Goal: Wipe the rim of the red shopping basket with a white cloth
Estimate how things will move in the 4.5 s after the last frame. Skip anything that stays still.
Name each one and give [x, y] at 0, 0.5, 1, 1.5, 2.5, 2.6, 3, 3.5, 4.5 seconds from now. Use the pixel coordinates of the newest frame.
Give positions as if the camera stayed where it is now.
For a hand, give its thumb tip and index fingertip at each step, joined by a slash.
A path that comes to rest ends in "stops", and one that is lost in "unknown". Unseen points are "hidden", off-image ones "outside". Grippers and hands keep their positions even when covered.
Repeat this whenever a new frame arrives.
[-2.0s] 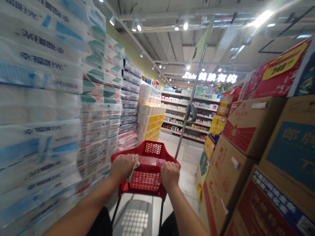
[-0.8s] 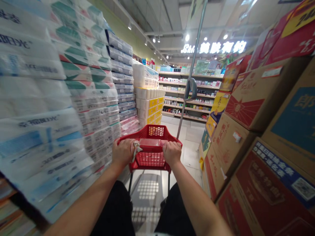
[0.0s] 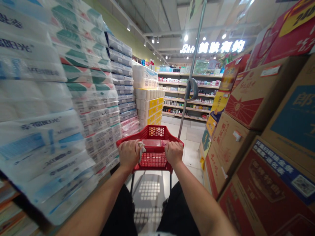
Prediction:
white cloth: [141, 149] [137, 147] [138, 145] [139, 142] [140, 139] [140, 140] [141, 141] [140, 140] [143, 138]
left hand: [139, 145]/[140, 141] [139, 143]/[137, 146] unknown

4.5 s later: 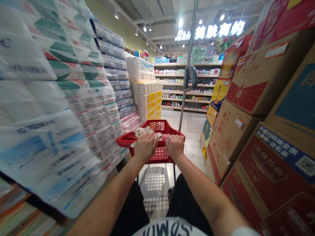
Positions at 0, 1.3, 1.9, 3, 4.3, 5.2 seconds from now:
white cloth: [145, 133] [152, 134] [149, 134] [161, 131] [156, 149] [153, 147]
left hand: [158, 140]/[159, 134] [153, 137]/[159, 134] [162, 136]/[162, 135] [168, 132]/[166, 123] [154, 133]/[150, 139] [152, 130]/[150, 135]
right hand: [168, 137]/[169, 141] [165, 138]/[165, 141] [166, 138]/[166, 141] [169, 134]/[167, 133] [160, 141]/[163, 144] [157, 147]/[158, 143]

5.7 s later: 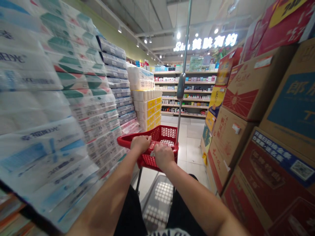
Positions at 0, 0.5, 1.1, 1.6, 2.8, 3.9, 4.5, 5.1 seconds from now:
white cloth: [154, 152] [155, 152] [157, 145] [164, 162] [156, 161] hidden [157, 153] [156, 153]
left hand: [152, 136]/[150, 141] [151, 136]/[150, 141] [152, 144]/[155, 140] [152, 144]/[156, 141] [142, 144]/[147, 142] [147, 154]/[152, 155] [144, 152]/[148, 153] [144, 153]/[148, 154]
right hand: [158, 150]/[158, 148] [157, 152]/[159, 149] [158, 149]/[158, 148] [160, 160]/[162, 152] [156, 157]/[154, 153] unknown

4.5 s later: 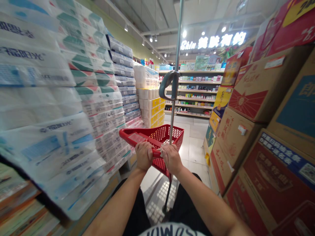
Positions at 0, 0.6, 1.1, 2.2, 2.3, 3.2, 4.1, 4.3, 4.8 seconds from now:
right hand: [163, 151]/[160, 150] [161, 149]/[160, 152] [159, 149]/[159, 153] [157, 148]/[159, 153] [157, 148]/[159, 154] [160, 152]/[158, 152] [163, 151]/[158, 152] [163, 153]/[159, 151] [165, 149]/[159, 151]

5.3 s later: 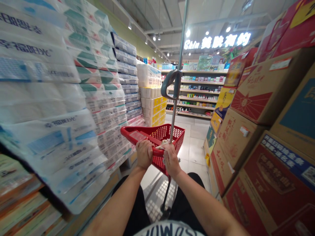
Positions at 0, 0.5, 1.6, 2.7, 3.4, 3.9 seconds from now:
white cloth: [163, 146] [163, 144] [175, 145] [164, 149] [165, 147] [165, 145]
left hand: [150, 147]/[155, 149] [148, 147]/[153, 148] [147, 147]/[152, 148] [160, 147]/[157, 151] stops
right hand: [166, 151]/[161, 147] [168, 156]/[164, 147] [180, 147]/[179, 141] [166, 154]/[165, 146] [164, 152]/[163, 143] [165, 149]/[160, 144]

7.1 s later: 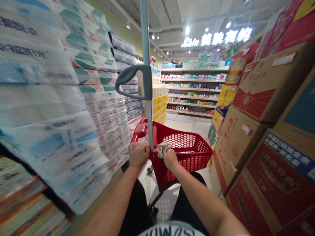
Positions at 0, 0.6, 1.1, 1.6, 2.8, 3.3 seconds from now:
white cloth: [163, 149] [157, 154] [161, 153] [158, 153] [162, 154] [166, 153]
right hand: [162, 149]/[157, 149] [158, 156]/[154, 149] [162, 154]/[157, 149] [159, 154]/[156, 148] [162, 156]/[161, 147] [166, 159]/[164, 152]

